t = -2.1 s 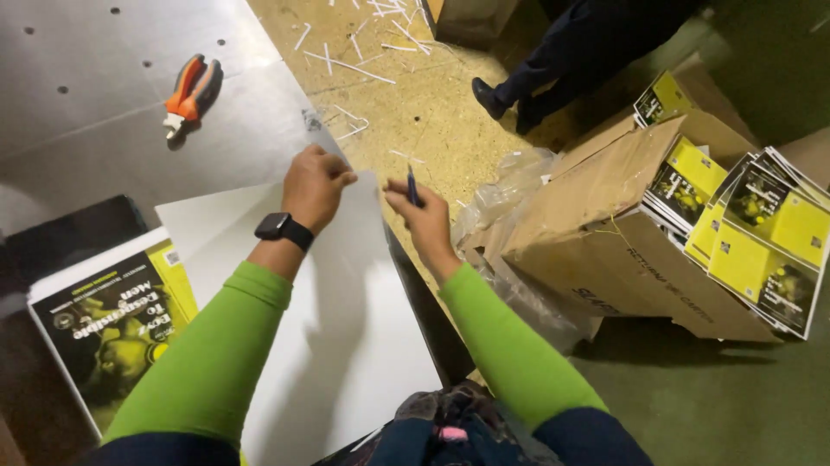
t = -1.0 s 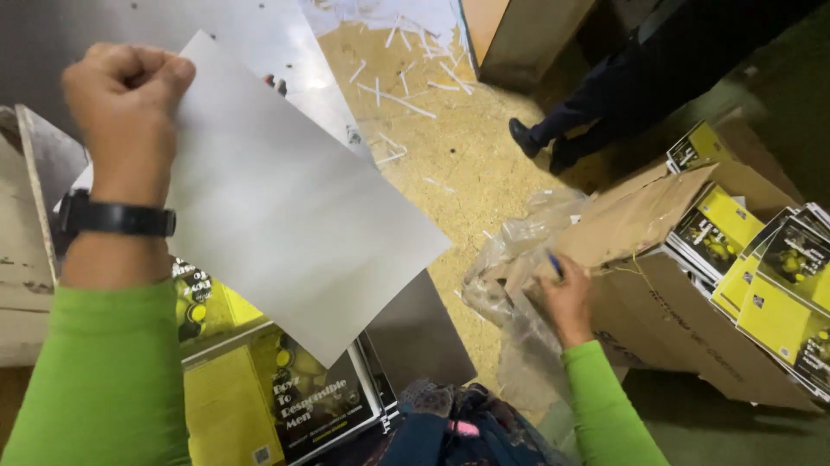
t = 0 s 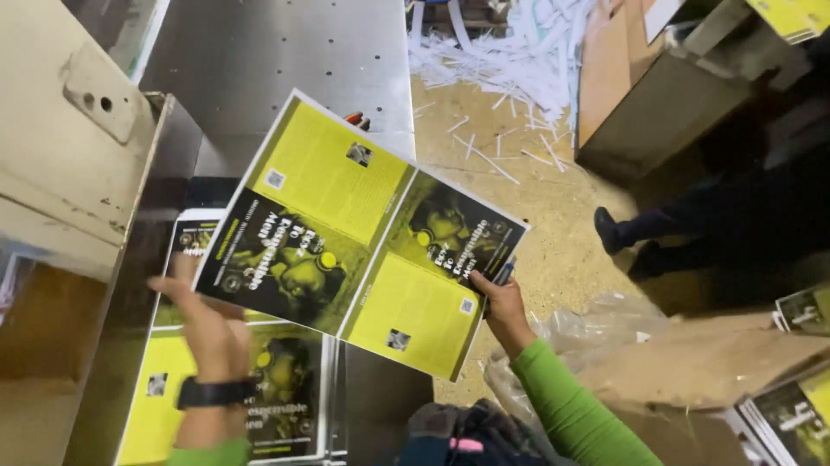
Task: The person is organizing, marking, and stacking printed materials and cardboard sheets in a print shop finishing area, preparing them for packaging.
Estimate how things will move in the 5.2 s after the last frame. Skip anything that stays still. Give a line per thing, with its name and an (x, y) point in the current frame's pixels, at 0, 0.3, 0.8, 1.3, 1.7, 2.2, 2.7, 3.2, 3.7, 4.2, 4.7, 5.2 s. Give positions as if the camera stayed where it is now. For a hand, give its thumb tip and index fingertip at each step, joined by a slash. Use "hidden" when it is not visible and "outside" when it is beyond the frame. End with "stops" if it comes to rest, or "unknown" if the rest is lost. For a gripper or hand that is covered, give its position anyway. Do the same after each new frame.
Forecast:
yellow and black printed cover sheet with white back: (370, 246) (382, 274) (309, 297) (252, 307) (276, 302) (308, 274) (340, 315) (386, 351) (488, 256) (463, 286) (460, 291) (456, 294)
left hand: (160, 278)/(194, 266) (346, 332)/(321, 312) (294, 375)/(264, 351) (271, 409)/(250, 425) (296, 409)/(258, 405) (270, 402)/(251, 395) (190, 411)/(227, 338) (389, 345)/(385, 352) (323, 373)/(293, 339) (318, 363)/(300, 329) (325, 367)/(328, 335) (322, 368)/(311, 345)
right hand: (472, 276)/(472, 271) (473, 292)/(481, 293) (457, 307)/(457, 300) (448, 257)/(436, 251) (448, 194)/(447, 192) (475, 188)/(477, 164) (503, 264)/(506, 251) (513, 304)/(499, 288) (544, 324)/(551, 309) (517, 351)/(521, 334) (518, 358)/(522, 340) (512, 359)/(517, 342)

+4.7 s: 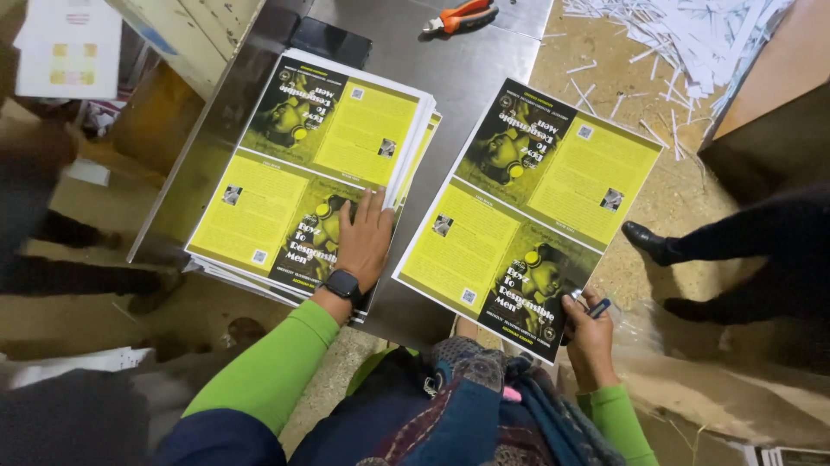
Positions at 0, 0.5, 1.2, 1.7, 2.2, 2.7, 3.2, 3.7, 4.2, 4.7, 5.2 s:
yellow and black printed cover sheet with white back: (529, 214) (527, 214) (530, 211) (532, 210) (530, 212) (532, 209) (535, 207) (535, 207) (537, 209) (467, 191) (329, 168)
neat stack of yellow and black printed sheets: (311, 171) (308, 168) (309, 173) (309, 172) (310, 169) (310, 173) (307, 174) (307, 171) (310, 169) (294, 113) (230, 71)
left hand: (377, 240)/(389, 211) (376, 236)/(371, 214) (373, 244)/(380, 211) (371, 253)/(381, 208) (354, 239)/(364, 218) (369, 264)/(378, 221) (361, 262)/(378, 219) (363, 259)/(373, 218) (345, 246)/(367, 227) (242, 193)/(269, 161) (162, 159)/(179, 123)
right hand: (564, 296)/(576, 282) (557, 295)/(569, 281) (560, 297)/(573, 285) (558, 298)/(571, 286) (559, 298)/(571, 284) (560, 297)/(572, 285) (560, 298)/(572, 285) (559, 297)/(572, 283) (556, 298)/(568, 284) (495, 274)/(505, 259) (387, 236)/(383, 227)

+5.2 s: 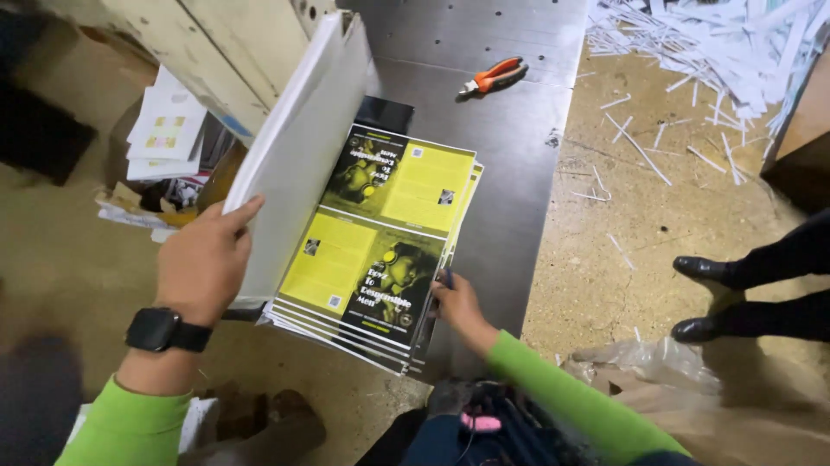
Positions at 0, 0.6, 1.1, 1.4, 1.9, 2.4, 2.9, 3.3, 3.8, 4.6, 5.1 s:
neat stack of yellow and black printed sheets: (296, 149) (296, 157) (306, 159) (318, 156) (317, 161) (317, 167) (314, 167) (315, 165) (315, 165) (313, 164) (343, 231)
fanned stack of yellow and black printed sheets: (376, 246) (376, 246) (372, 237) (375, 234) (377, 237) (374, 232) (377, 233) (376, 231) (376, 232) (373, 226) (547, 179)
left hand: (246, 231)/(260, 200) (249, 237)/(265, 201) (260, 247)/(280, 210) (272, 250)/(292, 213) (270, 249)/(291, 212) (269, 252)/(288, 214) (270, 250)/(289, 214) (270, 249)/(289, 213) (273, 249)/(289, 213) (265, 250)/(283, 211) (378, 289)/(392, 269)
right hand: (436, 285)/(431, 276) (451, 263)/(456, 270) (440, 249)/(437, 248) (456, 241)/(451, 245) (440, 225)/(453, 235) (441, 226)/(438, 230) (459, 226)/(452, 229) (453, 216)/(447, 220) (445, 214)/(450, 219) (422, 216)/(431, 200) (591, 159)/(620, 147)

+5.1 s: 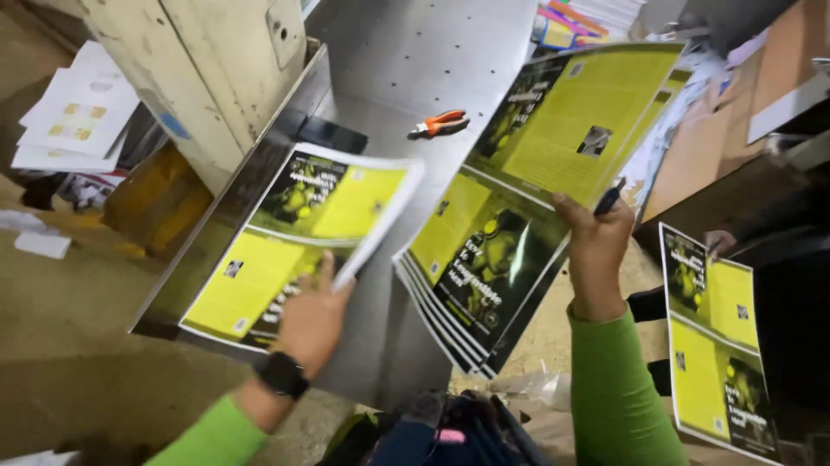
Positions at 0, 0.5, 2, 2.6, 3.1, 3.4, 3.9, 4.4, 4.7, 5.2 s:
neat stack of yellow and black printed sheets: (301, 243) (329, 269) stops
fanned stack of yellow and black printed sheets: (519, 201) (532, 171) (442, 295) (433, 328) (452, 338) (440, 328) (409, 302) (394, 308) (410, 311) (390, 257)
left hand: (335, 302)/(349, 284) (363, 209)/(316, 161) (371, 323)/(340, 328) (364, 446)/(328, 441) (410, 442)/(384, 443) (380, 436)/(370, 456) (374, 431)/(332, 438) (336, 421)/(305, 420) (300, 393)/(275, 379) (279, 296)/(280, 292)
right hand: (541, 194)/(562, 187) (598, 215)/(640, 180) (481, 268)/(496, 240) (484, 306)/(505, 297) (480, 268)/(471, 288) (524, 207)/(511, 153) (484, 228)/(478, 207) (503, 241)/(486, 230) (537, 243)/(532, 253) (538, 213)/(508, 215)

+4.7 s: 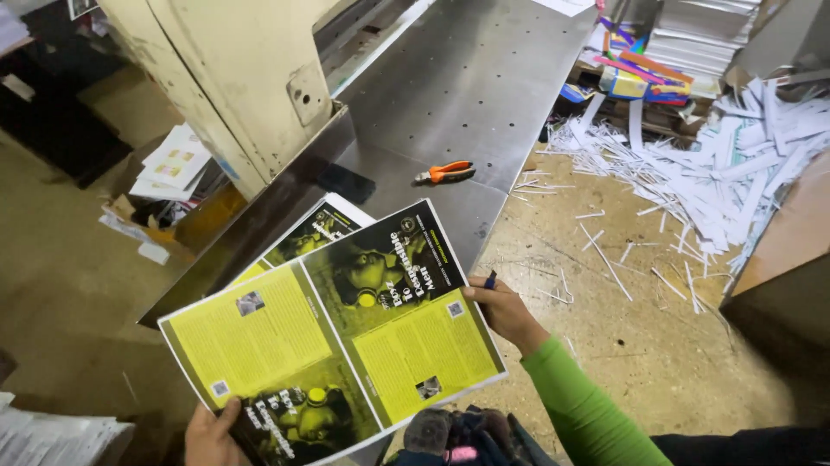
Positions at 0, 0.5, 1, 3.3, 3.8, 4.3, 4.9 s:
fanned stack of yellow and black printed sheets: (337, 337) (334, 283) (329, 282) hidden outside outside outside
left hand: (235, 394)/(224, 378) (252, 308)/(257, 305) (263, 325)/(273, 323) unknown
right hand: (461, 287)/(457, 298) (436, 256)/(417, 256) (399, 275)/(381, 268) outside outside outside outside

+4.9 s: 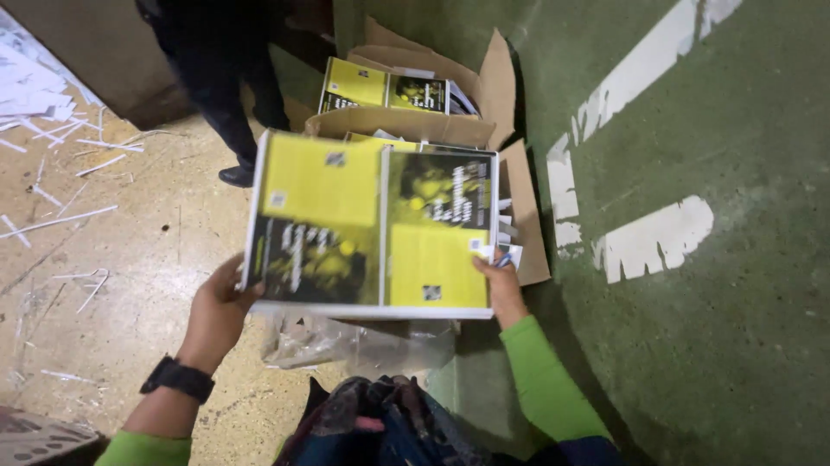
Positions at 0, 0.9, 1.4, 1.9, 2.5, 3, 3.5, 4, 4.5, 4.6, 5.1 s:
fanned stack of yellow and black printed sheets: (379, 230) (412, 195) (415, 194) (369, 206) hidden hidden hidden hidden hidden hidden hidden
right hand: (472, 259)/(474, 244) (477, 215)/(501, 209) (487, 209)/(502, 204) (387, 219)/(392, 195) outside outside outside outside outside outside outside

